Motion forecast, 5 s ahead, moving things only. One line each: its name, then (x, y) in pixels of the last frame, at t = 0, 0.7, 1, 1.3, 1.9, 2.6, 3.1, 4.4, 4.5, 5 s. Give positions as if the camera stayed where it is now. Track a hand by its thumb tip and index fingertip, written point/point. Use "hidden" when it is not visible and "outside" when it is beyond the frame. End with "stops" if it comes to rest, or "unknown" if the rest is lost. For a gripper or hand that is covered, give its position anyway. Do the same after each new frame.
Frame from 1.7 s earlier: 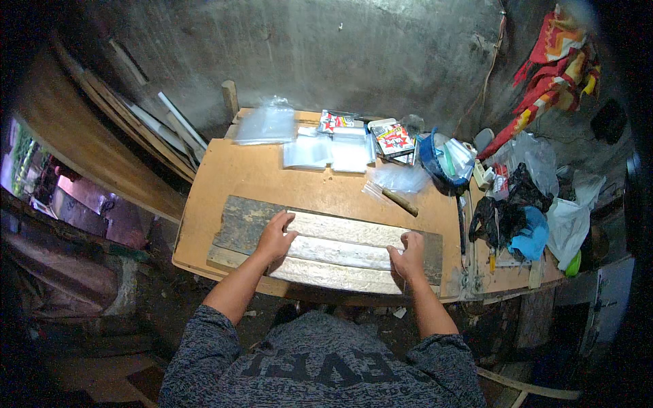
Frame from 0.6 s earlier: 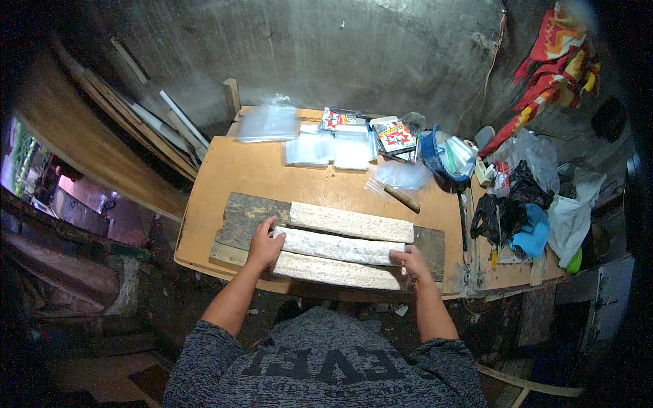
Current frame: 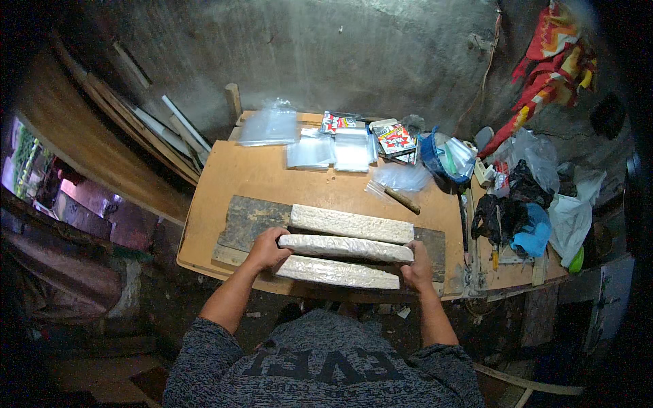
wooden-handled awl: (402, 200) (402, 200) (402, 200) (402, 200) (407, 198) (447, 276) (408, 276) (326, 266) (322, 261) (335, 259)
left hand: (288, 251)/(287, 230) (292, 249)/(289, 236) (290, 251)/(285, 236) (271, 266)/(263, 251) (275, 321)/(262, 311) (307, 303)/(284, 285) (305, 319)/(281, 305) (304, 349)/(283, 344) (304, 350)/(284, 345) (305, 352)/(286, 349)
right hand: (406, 264)/(411, 246) (403, 264)/(411, 254) (411, 260)/(419, 252) (417, 217)/(424, 208) (413, 210)/(419, 202) (445, 284)/(451, 273) (411, 282)/(416, 272) (339, 260)/(344, 249) (332, 262)/(336, 251) (345, 256)/(351, 245)

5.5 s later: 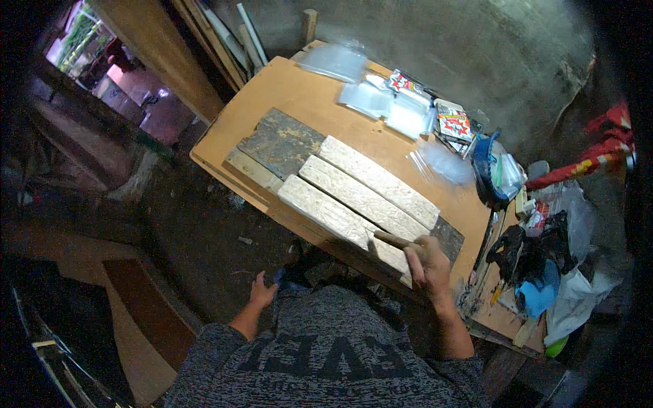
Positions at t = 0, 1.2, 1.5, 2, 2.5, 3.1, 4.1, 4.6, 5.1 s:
wooden-handled awl: (398, 242) (436, 244) (429, 227) (387, 205) (350, 185) (348, 176) (443, 245) (456, 230) (431, 199)
right hand: (412, 248)/(421, 241) (451, 251)/(458, 247) (435, 236)/(444, 231) (395, 212)/(404, 204) (362, 186)/(372, 178) (367, 173)/(377, 167) (456, 252)/(461, 249) (469, 235)/(475, 234) (435, 208)/(444, 204)

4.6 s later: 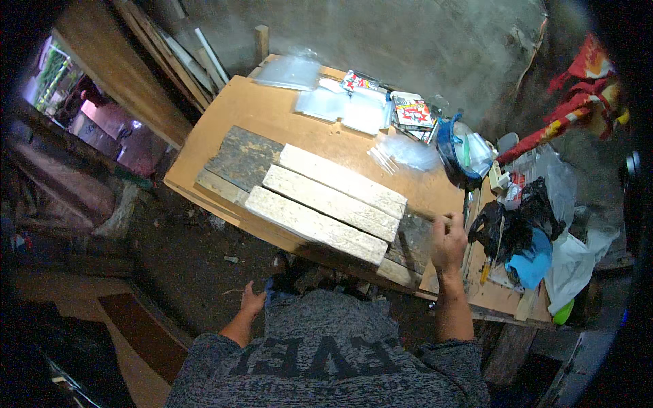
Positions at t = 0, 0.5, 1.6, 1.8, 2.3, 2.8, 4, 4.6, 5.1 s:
wooden-handled awl: (424, 215) (392, 188) (319, 155) (302, 157) (365, 168) (408, 202) (363, 243) (315, 217) (304, 217)
left hand: (265, 294)/(250, 281) (263, 303)/(247, 293) (258, 305)/(240, 299) (260, 308)/(242, 302) (258, 306)/(240, 297) (260, 297)/(245, 285) (261, 219)/(243, 196) (260, 207)/(254, 192) (261, 207)/(256, 193)
right hand: (438, 217)/(445, 216) (398, 196)/(407, 191) (328, 151)/(337, 144) (313, 151)/(322, 144) (380, 167)/(387, 164) (425, 207)/(429, 206) (373, 256)/(374, 244) (327, 232)/(322, 216) (316, 225)/(313, 212)

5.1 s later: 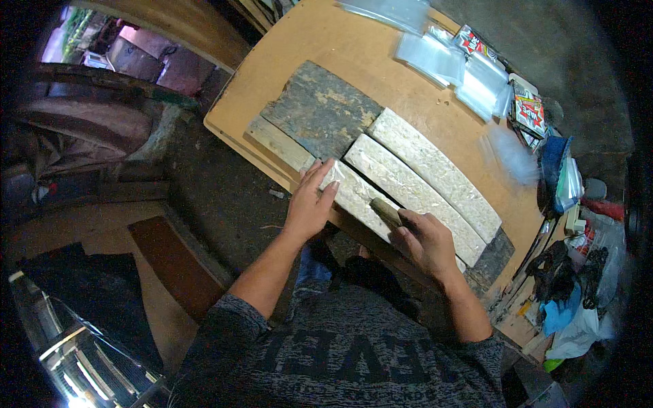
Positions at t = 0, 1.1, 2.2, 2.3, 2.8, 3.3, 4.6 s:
wooden-handled awl: (391, 216) (385, 199) (430, 239) (426, 237) (425, 237) (426, 238) (452, 260)
right hand: (403, 230)/(403, 212) (400, 211)/(399, 195) (440, 257)/(440, 238) (435, 256)/(436, 236) (434, 252)/(436, 237) (436, 248)/(436, 235) (457, 276)/(460, 262)

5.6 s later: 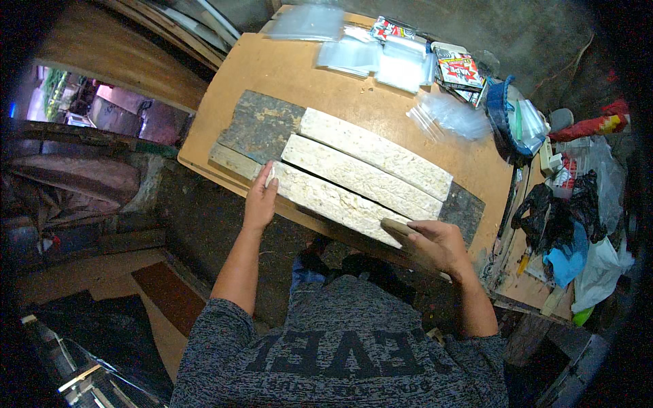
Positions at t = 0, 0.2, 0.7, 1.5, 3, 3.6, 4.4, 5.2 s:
wooden-handled awl: (402, 230) (411, 234) (415, 231) (423, 237) (434, 245) (445, 248) (439, 249) (445, 252)
right hand: (413, 238)/(412, 225) (424, 243)/(424, 230) (425, 240)/(426, 228) (433, 245)/(432, 235) (442, 256)/(443, 243) (455, 263)/(455, 250) (447, 257)/(445, 247) (454, 265)/(454, 252)

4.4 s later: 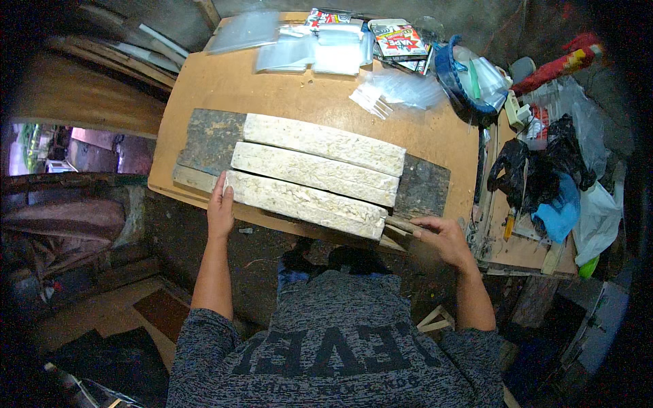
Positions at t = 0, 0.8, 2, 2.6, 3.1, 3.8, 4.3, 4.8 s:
wooden-handled awl: (407, 226) (413, 229) (395, 235) (315, 212) (310, 210) (305, 199) (311, 195) (297, 190)
left hand: (230, 187)/(225, 172) (229, 187)/(225, 172) (301, 238)/(289, 210) (300, 245)/(291, 216) (299, 248)/(291, 216) (287, 231)/(273, 198) (287, 241)/(278, 209) (288, 242)/(279, 210)
right hand: (417, 233)/(414, 223) (424, 241)/(424, 228) (403, 244)/(404, 231) (339, 237)/(320, 206) (337, 229)/(319, 203) (322, 201)/(306, 191) (329, 200)/(313, 186) (310, 198)/(300, 182)

